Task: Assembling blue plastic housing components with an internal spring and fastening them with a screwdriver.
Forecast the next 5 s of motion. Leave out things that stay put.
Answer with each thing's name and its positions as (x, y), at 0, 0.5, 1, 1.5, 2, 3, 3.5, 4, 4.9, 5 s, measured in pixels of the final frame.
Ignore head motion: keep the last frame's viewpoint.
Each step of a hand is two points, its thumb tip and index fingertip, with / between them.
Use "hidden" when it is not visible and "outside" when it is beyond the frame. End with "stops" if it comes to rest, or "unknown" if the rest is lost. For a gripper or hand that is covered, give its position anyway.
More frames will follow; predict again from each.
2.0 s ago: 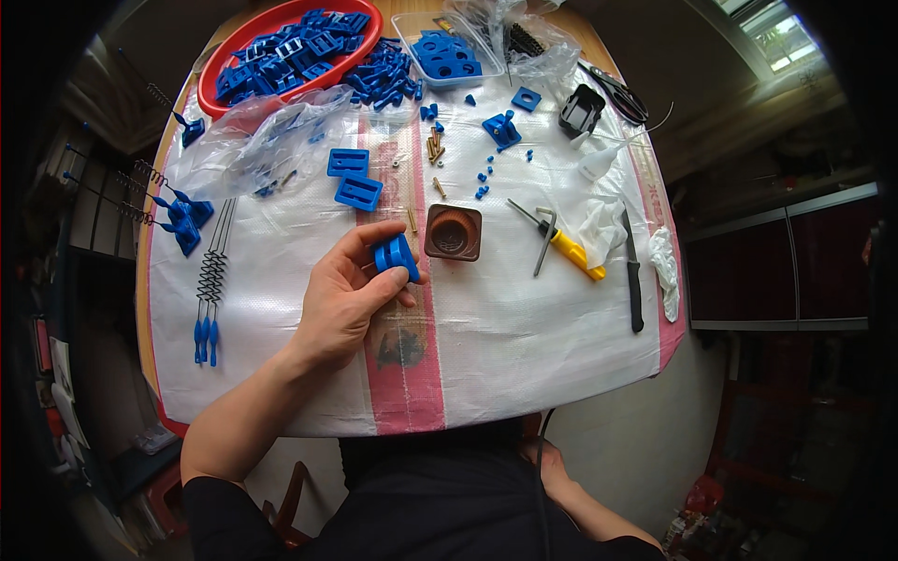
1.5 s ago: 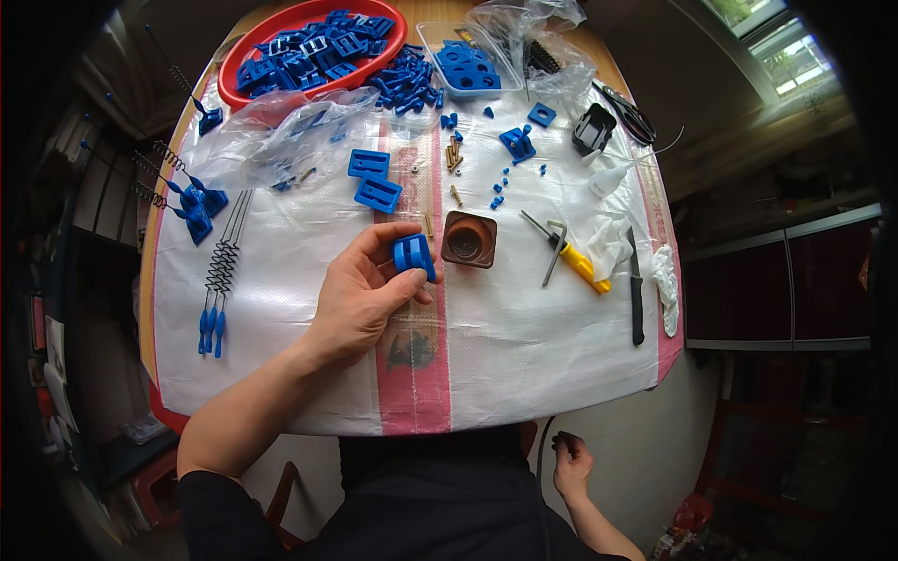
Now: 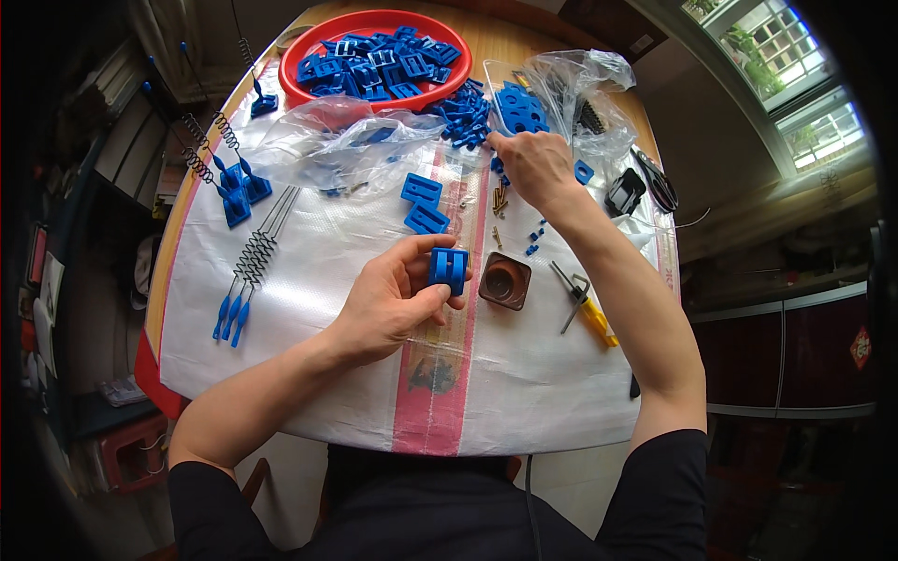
blue plastic housing base: (448, 271) (449, 269) (460, 278) (453, 280) (450, 287) (461, 304) (462, 313) (458, 310) (465, 321) (465, 321)
small blue plastic stem: hidden (531, 178) (468, 300) (475, 315) (429, 260) (438, 265) (449, 282) (447, 277) (434, 291) (432, 292)
brass screw: (497, 237) (497, 237) (497, 237) (497, 237) (497, 237) (488, 298) (471, 315) (469, 321) (474, 332) (473, 335)
left hand: (446, 290)/(455, 239) (444, 275)/(453, 239) (456, 289)/(465, 249) (453, 311)/(472, 294) (442, 275)/(462, 256) (449, 283)/(476, 270) (458, 296)/(483, 284) (457, 299)/(479, 287) stops
right hand: (509, 152)/(505, 152) (522, 184)/(533, 175) (479, 317)/(488, 306) (463, 323)/(483, 306) (526, 249)/(530, 243) (495, 313)/(504, 298) (474, 332)/(482, 315) (471, 341)/(479, 303) (491, 325)/(490, 297) (484, 330)/(482, 300)

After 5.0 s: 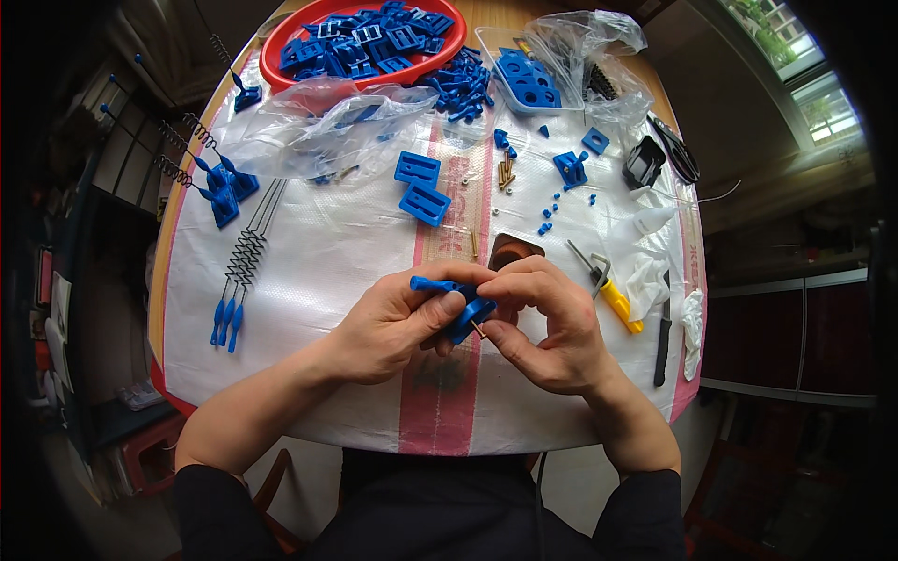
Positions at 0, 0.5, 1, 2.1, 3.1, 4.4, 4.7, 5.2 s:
blue plastic housing base: (469, 314) (468, 315) (476, 298) (477, 284) (474, 288) (459, 264) stops
small blue plastic stem: (431, 283) (432, 281) (415, 258) (444, 274) (437, 273) (424, 277) (417, 262) (419, 264)
brass screw: (478, 330) (482, 333) (494, 319) (486, 308) hidden (479, 291) (481, 294) (493, 299)
left hand: (461, 294)/(492, 279) (459, 287)/(491, 276) (433, 260)/(464, 261) (451, 290)/(456, 269) (452, 285)/(450, 270) (441, 287)/(435, 265) (434, 265)/(430, 249) (435, 267)/(433, 250)
right hand: (492, 322)/(486, 291) (487, 328)/(486, 301) (494, 317)/(499, 286) (491, 308)/(498, 279) (490, 312)/(486, 301) (482, 315)/(485, 288) (492, 308)/(493, 287) (500, 302)/(499, 287)

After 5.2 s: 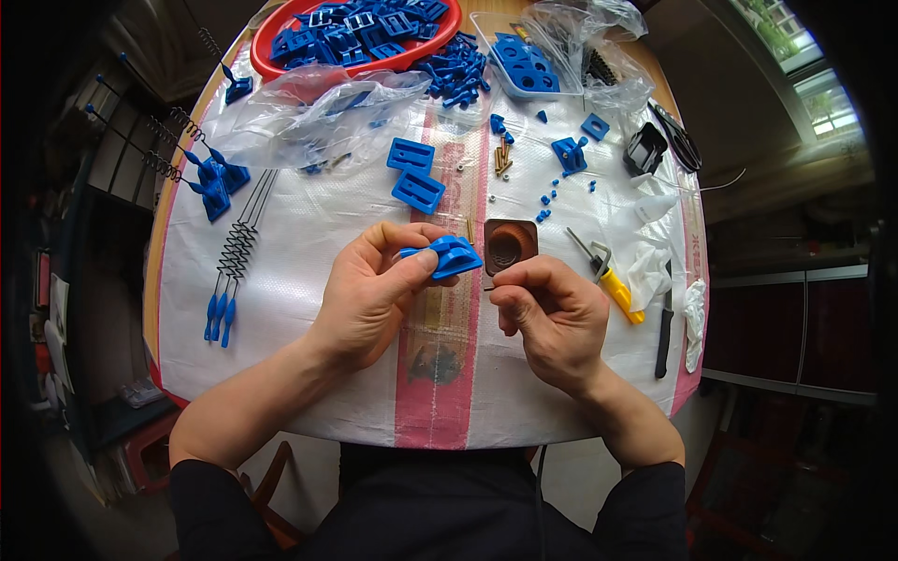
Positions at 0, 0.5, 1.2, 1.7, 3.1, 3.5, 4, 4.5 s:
blue plastic housing base: (453, 257) (459, 265) (462, 280) (464, 276) (460, 286) (469, 280) (464, 282) (455, 277)
small blue plastic stem: (413, 254) (421, 259) (428, 277) (428, 280) hidden (443, 274) (431, 256) (420, 238)
brass screw: (490, 289) (472, 279) (478, 287) (480, 289) (472, 298) (482, 293) (478, 291) (468, 285)
left hand: (429, 256)/(427, 239) (435, 263)/(434, 249) (445, 282)/(443, 266) (441, 281)/(436, 265) (442, 289)/(453, 271) (445, 284)/(464, 258) (439, 279)/(448, 266) (417, 248)/(428, 234)
right hand: (497, 292)/(496, 277) (487, 296)/(492, 282) (486, 303)/(493, 288) (483, 305)/(493, 291) (479, 311)/(486, 301) (484, 306)/(495, 295) (482, 300)/(494, 288) (479, 301)/(485, 290)

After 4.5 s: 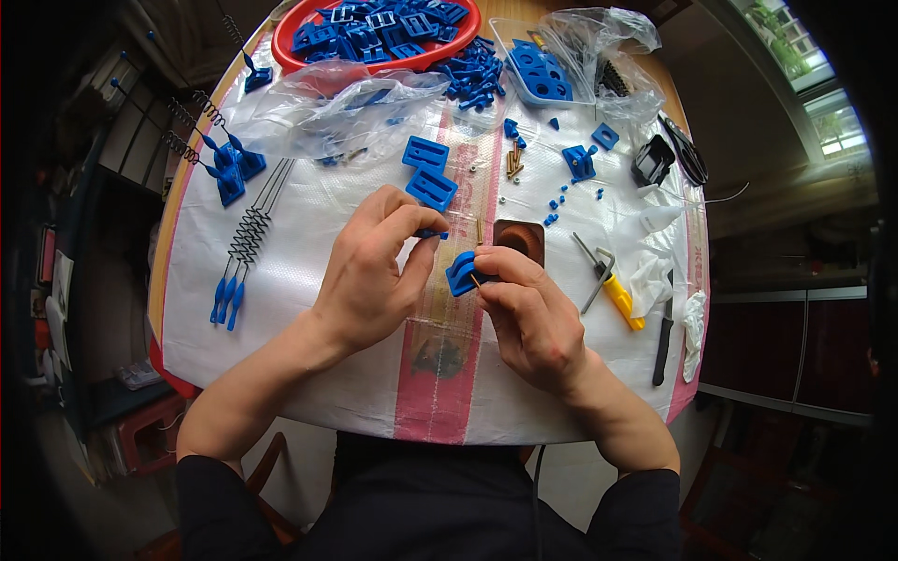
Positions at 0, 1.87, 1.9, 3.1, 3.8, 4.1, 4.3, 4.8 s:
blue plastic housing base: (464, 273) (447, 296) (446, 297) (463, 280) stops
small blue plastic stem: (432, 234) (487, 178) stops
brass screw: (476, 282) (459, 302) (458, 303) (476, 288) (474, 291) (475, 291) stops
spring rod with blue ends: (254, 237) (287, 286) (278, 292) (394, 138) (418, 145) (426, 150) (424, 148) (403, 149)
left hand: (429, 243)/(441, 230) (251, 374)/(251, 379) (248, 382)/(249, 386) (433, 251)/(438, 237) (430, 247)/(432, 245) (429, 244)/(437, 228) stops
right hand: (485, 298)/(492, 287) (472, 311)/(473, 307) (472, 311)/(473, 307) (486, 300)/(492, 290) (484, 299)/(490, 291) (486, 299)/(492, 291) stops

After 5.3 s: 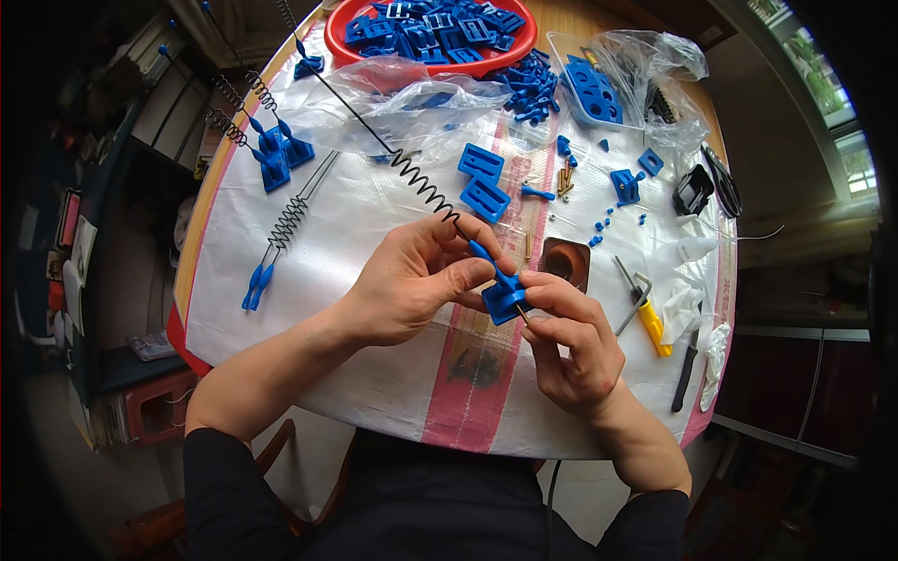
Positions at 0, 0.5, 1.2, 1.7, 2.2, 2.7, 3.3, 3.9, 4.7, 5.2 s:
blue plastic housing base: (505, 299) (508, 294) (510, 303) (518, 296) (527, 299) (532, 303) (520, 310) (536, 294) (594, 275) (585, 281)
spring rod with blue ends: (424, 185) (422, 244) (405, 266) (425, 308) (402, 347) (410, 379) (433, 397) (464, 400) (535, 374) (525, 376)
left hand: (489, 266)/(500, 252) (487, 298)/(501, 275) (489, 305)/(501, 286) (495, 311)/(507, 293) (501, 323)/(513, 306) (506, 333)/(514, 315) (501, 349)/(518, 331) (507, 338)/(527, 324) (542, 216)/(555, 206) (542, 209)/(538, 202)
right hand: (522, 327)/(539, 316) (518, 333)/(533, 323) (516, 336)/(531, 329) (516, 331)/(531, 324) (517, 336)/(533, 323) (527, 330)/(546, 320) (516, 331)/(535, 299) (552, 305)/(552, 268) (620, 284)/(610, 260) (606, 286)/(598, 262)

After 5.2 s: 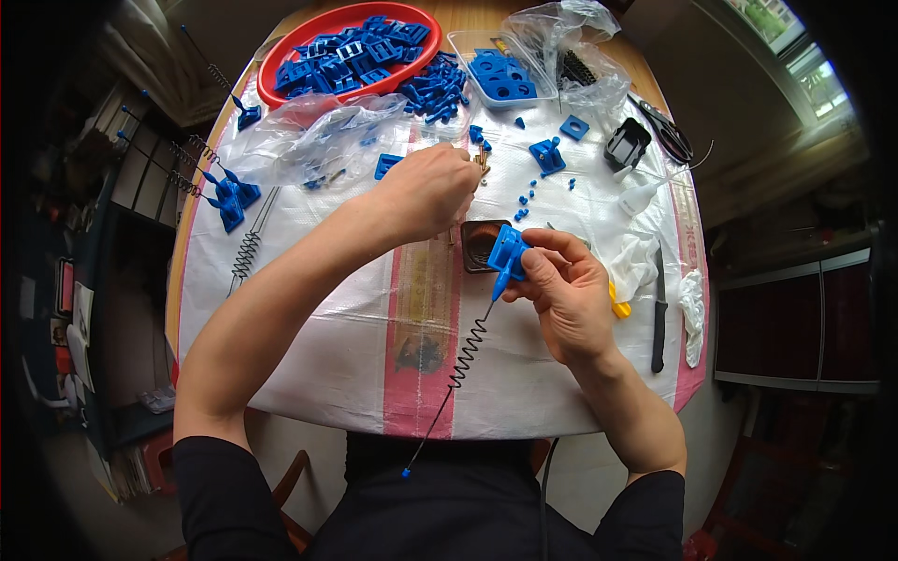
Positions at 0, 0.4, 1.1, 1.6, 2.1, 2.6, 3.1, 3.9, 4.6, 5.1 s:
blue plastic housing base: (509, 252) (490, 264) (485, 272) (480, 279) (476, 279) (472, 272) (470, 277) (459, 264) (451, 251) (447, 253)
brass screw: hidden hidden hidden hidden hidden hidden hidden (475, 264) (468, 247) (464, 250)
spring rod with blue ends: (467, 355) (439, 368) (437, 372) (438, 377) (440, 380) (438, 373) (435, 377) (430, 375) (421, 368) (420, 372)
yellow-handled screwdriver: (615, 299) (615, 299) (615, 299) (615, 299) (615, 299) (615, 299) (615, 299) (606, 270) (573, 256) (563, 262)
left hand: (465, 197)/(460, 191) (463, 253)/(471, 247) (461, 276)/(469, 264) (457, 280)/(463, 255) (451, 274)/(473, 254) (453, 263)/(478, 244) (452, 267)/(475, 249) (440, 249)/(468, 232) (424, 236)/(457, 217) (421, 236)/(455, 217)
right hand: (530, 253)/(521, 233) (508, 277)/(519, 252) (495, 290)/(503, 274) (491, 299)/(498, 284) (484, 302)/(494, 284) (493, 288)/(496, 271) (486, 289)/(496, 277) (616, 285)/(630, 276) (602, 279)/(615, 249) (595, 286)/(604, 255)

